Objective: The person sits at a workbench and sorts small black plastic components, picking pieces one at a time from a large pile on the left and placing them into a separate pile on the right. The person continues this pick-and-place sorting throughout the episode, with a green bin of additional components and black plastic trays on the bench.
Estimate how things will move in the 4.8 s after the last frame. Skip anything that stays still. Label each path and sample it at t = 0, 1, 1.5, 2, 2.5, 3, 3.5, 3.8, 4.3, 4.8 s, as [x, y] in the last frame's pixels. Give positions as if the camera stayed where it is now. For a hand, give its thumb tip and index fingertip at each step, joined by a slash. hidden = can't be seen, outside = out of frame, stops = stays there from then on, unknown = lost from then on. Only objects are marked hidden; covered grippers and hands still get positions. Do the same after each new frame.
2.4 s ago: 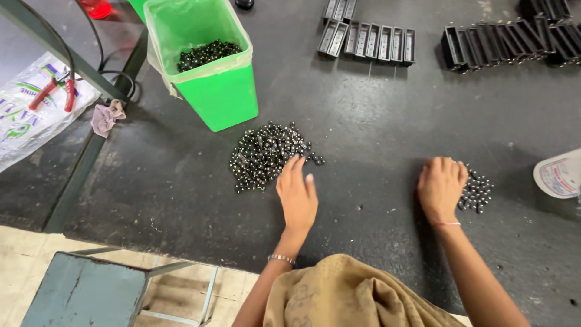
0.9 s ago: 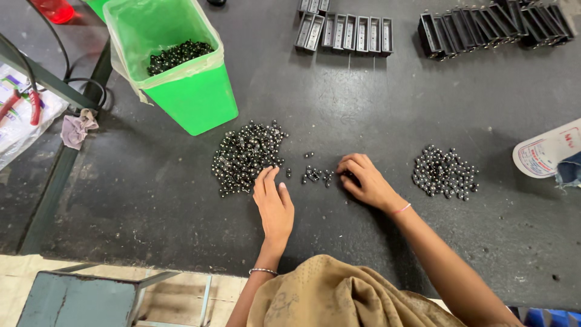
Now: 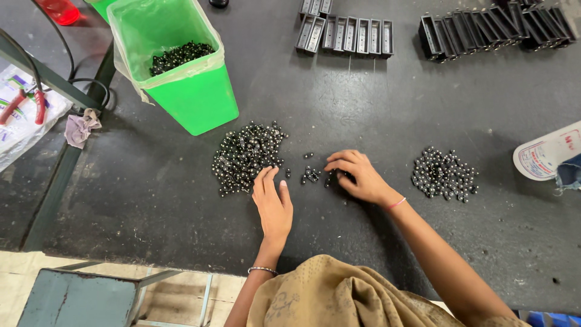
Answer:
bunch of small black plastic components: [314, 174] [320, 180] [324, 184] [329, 180] [331, 181] [335, 176] hidden hidden hidden hidden
bunch of small black plastic components: hidden hidden hidden hidden hidden hidden hidden hidden [296, 179] [307, 173]
left hand: [283, 184]/[275, 169] [302, 192]/[303, 179] [300, 192]/[301, 180] [298, 189]/[298, 177] [310, 200]/[323, 180] [313, 195]/[314, 174] [309, 194]/[309, 175] [294, 190]/[292, 172] [268, 189]/[264, 175] [265, 187]/[262, 173]
right hand: [339, 177]/[327, 169] [316, 189]/[311, 171] [319, 189]/[313, 177] [344, 182]/[365, 153] [335, 195]/[332, 181] [331, 189]/[336, 161] [343, 171]/[345, 163] [407, 159]/[411, 155] [278, 185]/[286, 145] [344, 154]/[339, 146]

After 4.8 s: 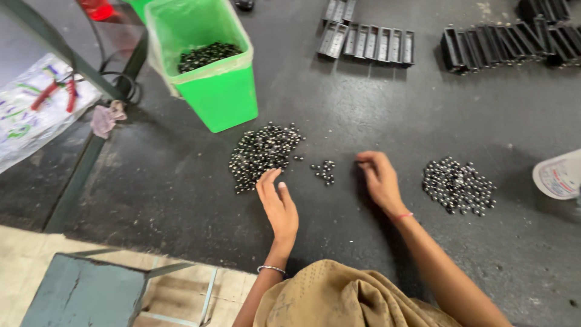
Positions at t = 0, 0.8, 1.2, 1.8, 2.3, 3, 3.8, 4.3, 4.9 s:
bunch of small black plastic components: [324, 171] [324, 171] [324, 171] [333, 179] [350, 180] [373, 181] [373, 181] [373, 181] hidden
left hand: [281, 184]/[279, 170] [283, 182]/[282, 170] [283, 182]/[282, 170] [283, 183]/[283, 172] [283, 186]/[284, 175] [276, 191]/[274, 177] [280, 185]/[279, 174] [282, 187]/[282, 177] [298, 182]/[290, 164]
right hand: [361, 156]/[357, 149] [336, 167]/[329, 157] [324, 165]/[320, 158] [326, 185]/[328, 173] [340, 172]/[340, 163] [302, 168]/[294, 161] [300, 143]/[302, 139] [305, 179]/[305, 169] [418, 172]/[420, 167]

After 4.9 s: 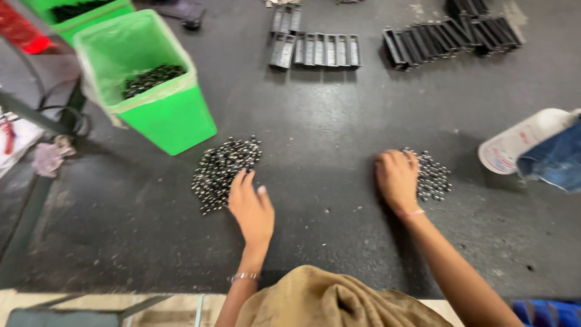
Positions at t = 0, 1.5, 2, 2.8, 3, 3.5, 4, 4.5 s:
bunch of small black plastic components: hidden [346, 200] [335, 196] [357, 213] [358, 210] [361, 206] [361, 206] hidden
left hand: [261, 186]/[251, 170] [260, 200]/[252, 184] stops
right hand: [376, 160]/[377, 155] [335, 215]/[334, 177] [333, 203]/[327, 186] [354, 213]/[349, 205] [352, 209]/[347, 201] [315, 189]/[309, 178] [309, 200]/[308, 188] [362, 187]/[363, 178]

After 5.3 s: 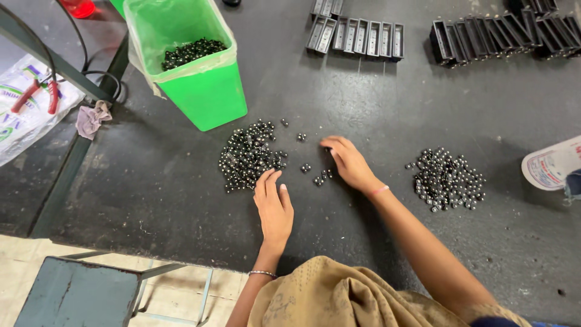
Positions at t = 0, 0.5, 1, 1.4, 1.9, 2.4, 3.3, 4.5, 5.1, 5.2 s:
bunch of small black plastic components: [323, 176] [328, 171] [321, 179] [339, 177] [360, 175] [362, 173] [362, 173] hidden hidden hidden
left hand: [283, 187]/[278, 172] [284, 188]/[280, 172] [287, 189]/[283, 174] [301, 178]/[298, 163] [292, 157]/[296, 133] [296, 148]/[313, 129] [340, 153]/[326, 131] [293, 162]/[287, 142] [257, 172]/[243, 157] [259, 170]/[245, 155]
right hand: [329, 148]/[318, 137] [339, 169]/[330, 156] [319, 184]/[318, 174] [345, 182]/[346, 175] [368, 163]/[366, 152] [369, 162]/[368, 153] [369, 162]/[367, 154] [424, 157]/[430, 153] [313, 186]/[318, 157] [301, 182]/[305, 151]

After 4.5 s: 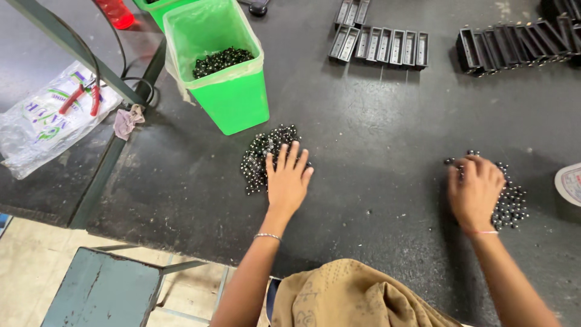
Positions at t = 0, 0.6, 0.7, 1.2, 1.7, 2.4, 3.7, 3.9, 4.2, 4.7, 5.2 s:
bunch of small black plastic components: hidden [340, 181] [339, 181] [338, 178] [367, 181] hidden [392, 178] stops
left hand: [311, 167]/[306, 147] [276, 176]/[263, 160] [277, 174]/[264, 158] [278, 181]/[268, 167] [312, 193]/[314, 176] [297, 184]/[297, 174] [290, 198]/[294, 177] [295, 196]/[299, 174] [284, 192]/[284, 173] [281, 189]/[282, 175] [311, 183]/[308, 163]
right hand: [449, 166]/[456, 163] [331, 192]/[337, 162] [318, 188]/[324, 156] [332, 179]/[333, 171] [369, 173]/[370, 166] [363, 177]/[362, 171] [311, 201]/[308, 192] [316, 202]/[311, 190] [306, 197]/[304, 181] [309, 195]/[308, 186] [376, 172]/[378, 165]

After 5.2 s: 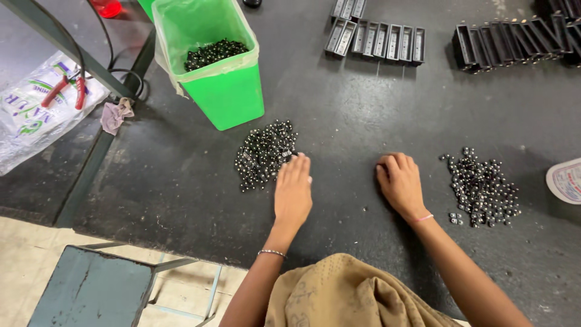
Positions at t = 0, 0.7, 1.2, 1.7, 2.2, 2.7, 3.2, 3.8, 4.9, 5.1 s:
left hand: [310, 177]/[308, 156] [297, 181]/[299, 166] [314, 189]/[315, 182] [308, 187]/[309, 178] [306, 187]/[308, 173] [305, 185]/[306, 173] [302, 186]/[303, 177] [290, 186]/[292, 170] stops
right hand: [376, 166]/[378, 158] [329, 190]/[328, 176] [326, 194]/[325, 172] [323, 186]/[321, 174] [323, 189]/[324, 167] [330, 184]/[329, 174] [375, 168]/[376, 161] [313, 186]/[310, 175] [326, 188]/[324, 179] [338, 187]/[336, 178]

